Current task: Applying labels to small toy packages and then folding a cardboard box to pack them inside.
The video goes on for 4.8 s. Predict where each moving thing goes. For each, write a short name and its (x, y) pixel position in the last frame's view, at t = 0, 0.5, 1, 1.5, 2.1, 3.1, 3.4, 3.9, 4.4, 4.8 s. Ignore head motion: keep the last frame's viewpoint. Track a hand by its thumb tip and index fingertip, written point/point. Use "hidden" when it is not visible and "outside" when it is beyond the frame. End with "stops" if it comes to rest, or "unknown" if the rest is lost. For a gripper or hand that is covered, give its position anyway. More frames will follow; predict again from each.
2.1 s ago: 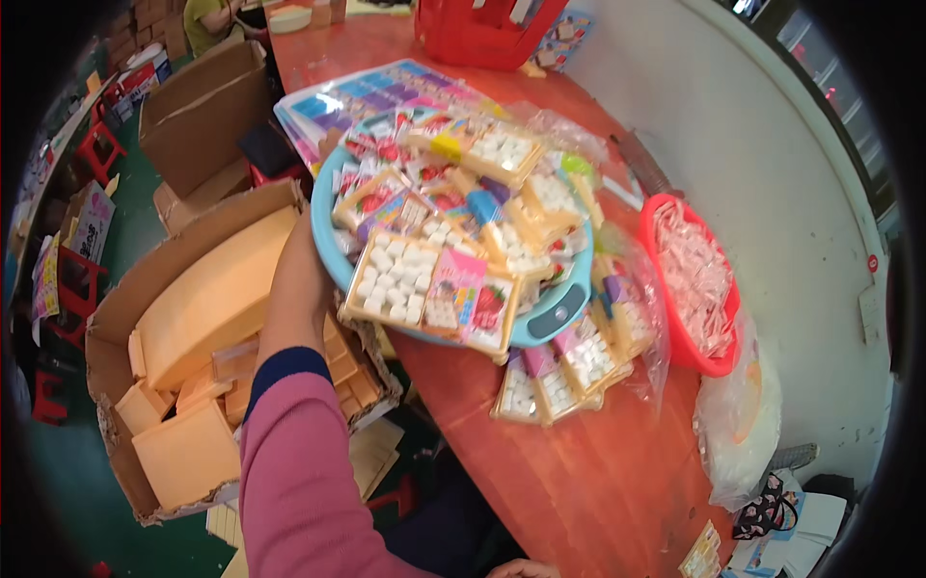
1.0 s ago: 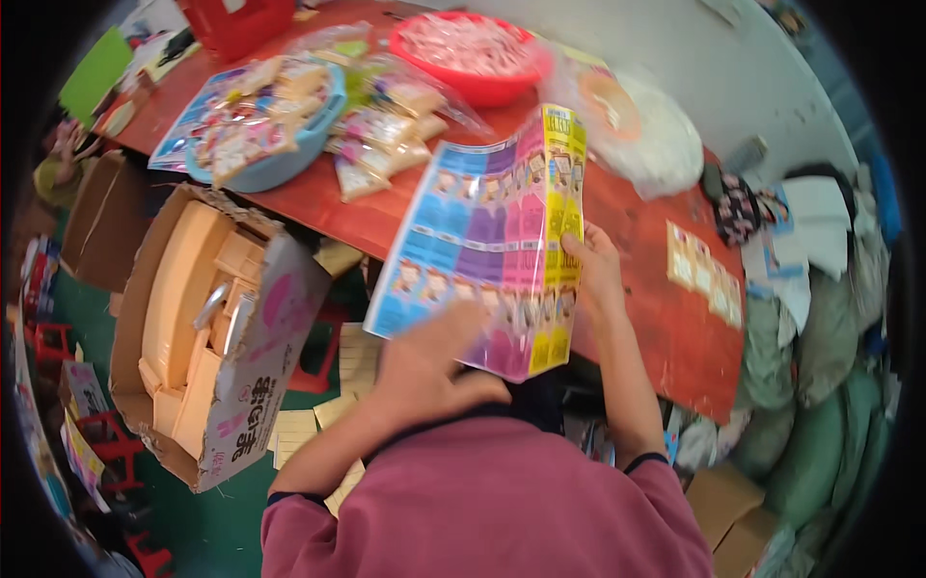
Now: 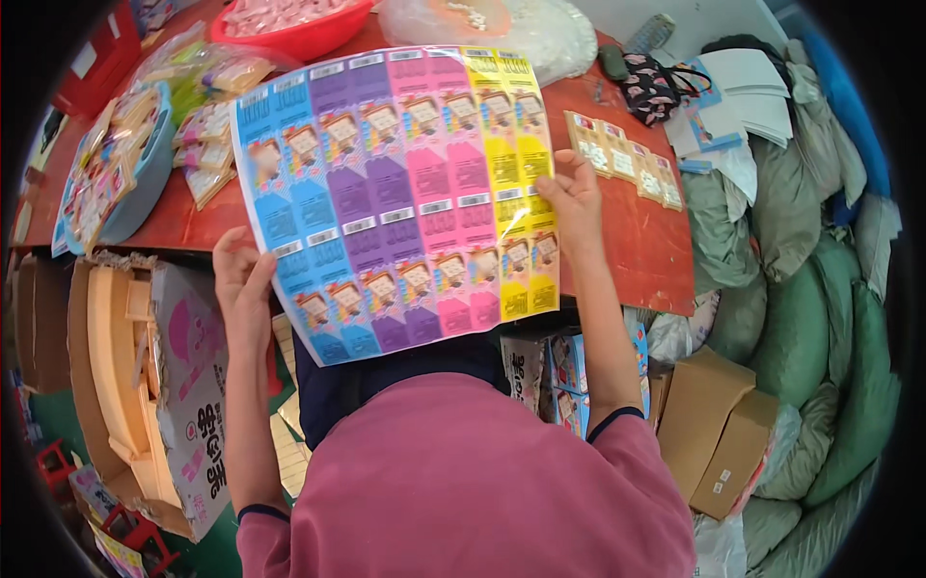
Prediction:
multicolored label sheet: (401, 199) (394, 178) (408, 207) (328, 217) (306, 198) (365, 172) (365, 172) (371, 174) (405, 195) (405, 187)
beige toy candy tray: (589, 144) (589, 144) (589, 144) (582, 130) (563, 163) (515, 204) (508, 179) (436, 179) stops
beige toy candy tray: (619, 155) (619, 155) (619, 155) (619, 155) (619, 155) (564, 193) (555, 188) (535, 183) stops
beige toy candy tray: (647, 172) (647, 172) (647, 172) (647, 172) (634, 181) (602, 240) (594, 220) stops
beige toy candy tray: (668, 185) (668, 185) (668, 185) (668, 185) (655, 163) (631, 213) (628, 214) stops
left hand: (266, 252)/(244, 225) (253, 274)/(252, 234) (217, 264)/(210, 246) (209, 196)/(222, 188) (204, 166)/(194, 160) (576, 269)/(585, 216) (572, 244)/(583, 177) (253, 173)/(235, 159) (279, 202)/(267, 192) (268, 188)/(269, 191)
right hand: (538, 177)/(553, 153) (565, 214)/(562, 178) (592, 171)/(611, 155) (572, 117)/(576, 117) (646, 163)/(659, 164) (620, 227)/(639, 217) (587, 145)/(600, 124) (350, 130)/(331, 107) (346, 168)/(336, 145) (286, 184)/(271, 169)

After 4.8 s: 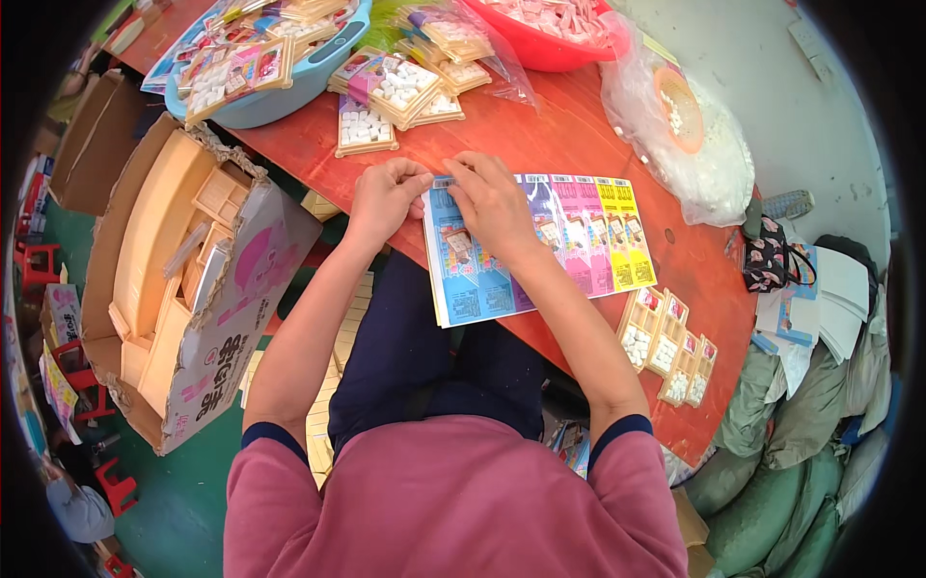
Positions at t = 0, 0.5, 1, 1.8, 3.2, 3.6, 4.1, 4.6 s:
multicolored label sheet: (541, 243) (540, 242) (547, 244) (548, 242) (548, 177) (547, 190) (559, 228) (561, 186)
blue label strip: hidden hidden hidden hidden (478, 226) (481, 232) (482, 252) (702, 394)
left hand: (427, 177)/(425, 180) (421, 171)/(421, 173) (444, 191)/(439, 189) (435, 192)/(432, 196) (451, 200)/(455, 205) (450, 196)/(450, 190) (468, 173)/(469, 172) (562, 175)/(585, 145)
right hand: (452, 188)/(448, 165) (454, 198)/(439, 180) (480, 177)/(474, 165) (478, 184)/(476, 173) (468, 203)/(469, 206) (479, 204)/(473, 209) (498, 202)/(505, 193) (758, 425)/(763, 421)

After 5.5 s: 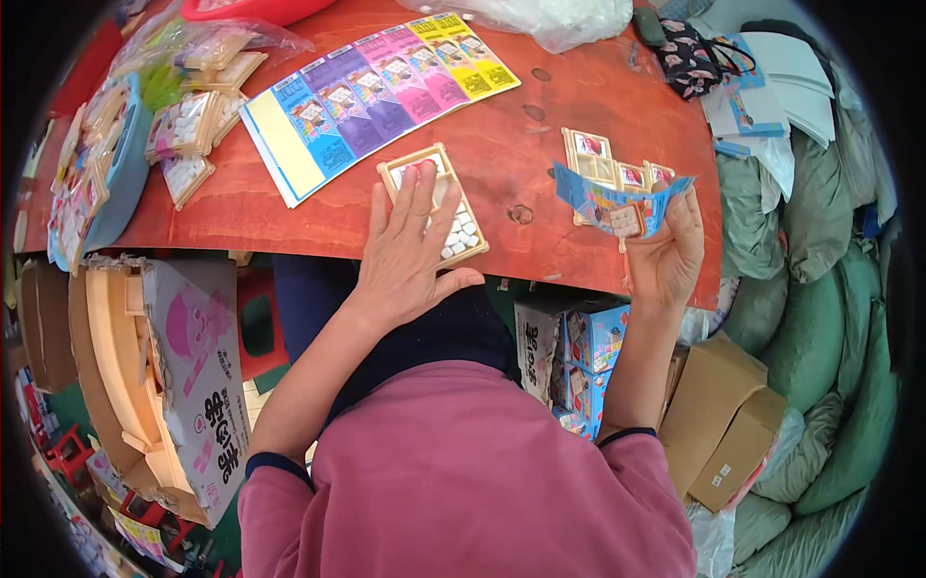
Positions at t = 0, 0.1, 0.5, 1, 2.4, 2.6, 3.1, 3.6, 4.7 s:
multicolored label sheet: (379, 101) (379, 101) (379, 101) (379, 101) (359, 94) (380, 95) stops
blue label strip: (619, 210) (610, 220) (459, 296) (366, 269) (244, 313) (257, 294) (263, 292) (268, 286) (377, 223)
clear plastic lid: hidden hidden hidden hidden hidden (659, 58) (659, 58) (639, 69) (447, 205)
left hand: (476, 276)/(456, 186) (464, 269)/(430, 176) (452, 300)/(447, 302) (344, 272)/(360, 282) (230, 306)/(242, 298) (234, 291)/(245, 284) (243, 285)/(256, 284) (248, 284)/(261, 280) (361, 212)/(379, 215)
right hand: (675, 197)/(674, 178) (668, 203)/(672, 186) (498, 263)/(508, 232) (555, 237)/(590, 202) (345, 144)/(351, 136) (492, 116)/(496, 112) (603, 93)/(604, 95) (640, 69)/(642, 76) (423, 155)/(414, 139)

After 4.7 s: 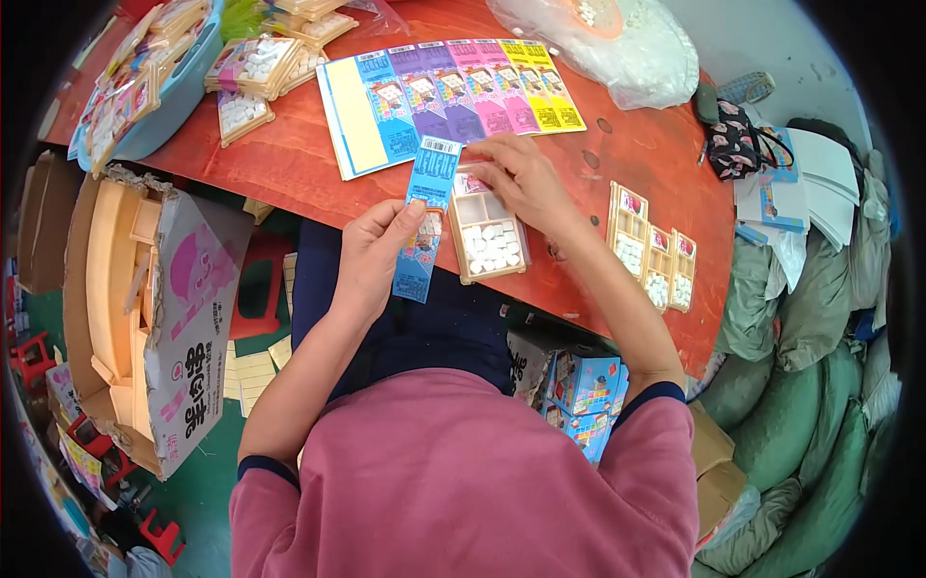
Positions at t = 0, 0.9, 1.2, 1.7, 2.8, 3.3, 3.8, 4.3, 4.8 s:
beige toy candy tray: (486, 224) (486, 224) (486, 224) (486, 224) (401, 259) (394, 257) (362, 271) (347, 278) (335, 262)
blue label strip: (424, 220) (486, 222) (494, 206) (494, 204) (398, 249) (401, 246) (356, 259) (342, 265) (334, 254)
clear plastic lid: (489, 221) (484, 225) (484, 225) (484, 225) (403, 258) (396, 256) hidden hidden hidden
left hand: (413, 205)/(427, 213) (483, 225)/(488, 212) (440, 215)/(438, 205) (445, 205)/(432, 202) (362, 249)/(362, 242) (371, 249)/(377, 238) (358, 250)/(386, 248) (344, 252)/(377, 247) (332, 232)/(367, 224)
right hand: (479, 168)/(474, 150) (523, 202)/(521, 183) (537, 193)/(541, 194) (527, 197)/(537, 202) (448, 229)/(463, 229) (448, 220)/(457, 229) (360, 248)/(382, 252) (366, 245)/(388, 233) (377, 220)/(389, 213)

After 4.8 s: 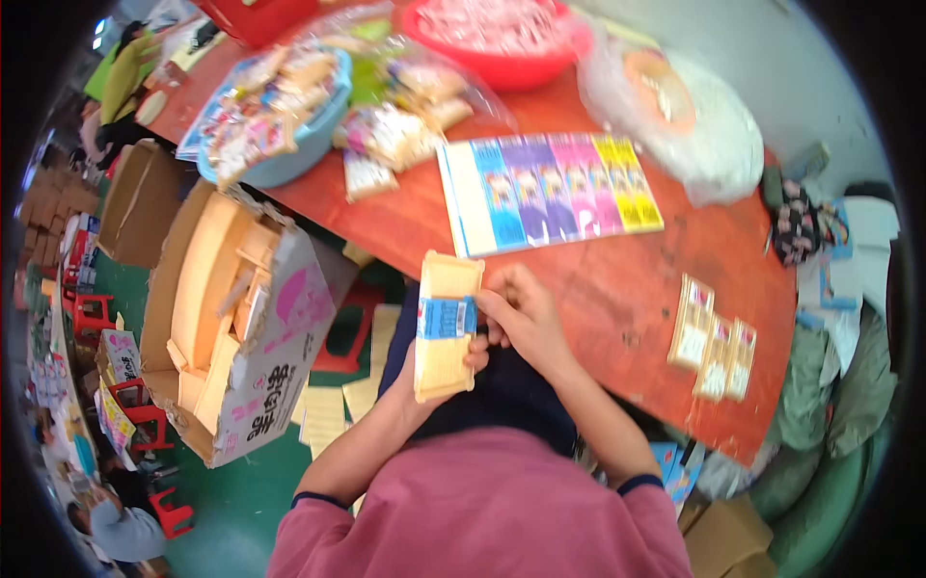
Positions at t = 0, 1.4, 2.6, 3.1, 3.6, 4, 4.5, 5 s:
multicolored label sheet: (550, 188) (573, 245) (579, 253) (571, 254) (571, 252) (590, 261) (595, 255) (597, 253)
beige toy candy tray: (446, 325) (463, 141) stops
blue label strip: (446, 318) (462, 143) stops
blue label strip: (499, 192) (499, 192) (499, 192) (499, 192) (499, 192) (512, 210) (528, 236) (528, 241)
toy package with pink label: (380, 134) (380, 134) (385, 191) (545, 120) stops
left hand: (439, 298)/(470, 296) (492, 202)/(485, 195) (409, 211)/(358, 165) (535, 153)/(527, 108) (482, 222)/(476, 222) (500, 243)/(509, 243) (512, 250)/(514, 248) (512, 252)/(513, 248)
right hand: (480, 294)/(490, 290) (574, 270)/(583, 239) (529, 216)/(514, 199) (522, 224)/(512, 202) (517, 211)/(517, 202) (520, 234)/(521, 233) (529, 243)/(528, 244) (533, 246)/(535, 246)

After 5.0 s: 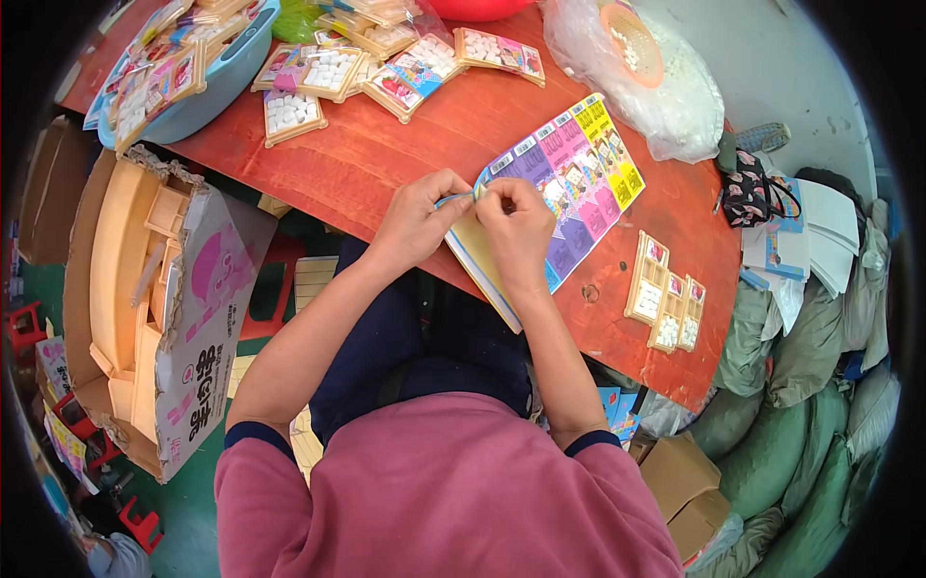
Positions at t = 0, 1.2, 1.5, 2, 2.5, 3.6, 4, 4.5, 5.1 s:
multicolored label sheet: (553, 202) (532, 159) stops
beige toy candy tray: (647, 276) (656, 283) (618, 284) (561, 299) (561, 299) (478, 305) (473, 302) (471, 299) (448, 314)
blue label strip: (485, 188) (692, 376) (680, 401) (633, 381) (596, 301) (495, 304) (482, 302) (490, 300) (472, 308)
left hand: (463, 199)/(463, 195) (636, 307)/(663, 270) (605, 341)/(632, 300) (528, 338)/(544, 284) (538, 292)/(537, 261) (433, 299)/(423, 288) (434, 292)/(436, 288) (453, 292)/(452, 284) (420, 288)/(450, 273)
right hand: (488, 194)/(490, 193) (729, 385)/(725, 382) (723, 400)/(717, 389) (672, 323)/(671, 311) (621, 294)/(638, 292) (519, 290)/(537, 285) (511, 288)/(531, 283) (521, 281)/(540, 276) (462, 287)/(472, 290)

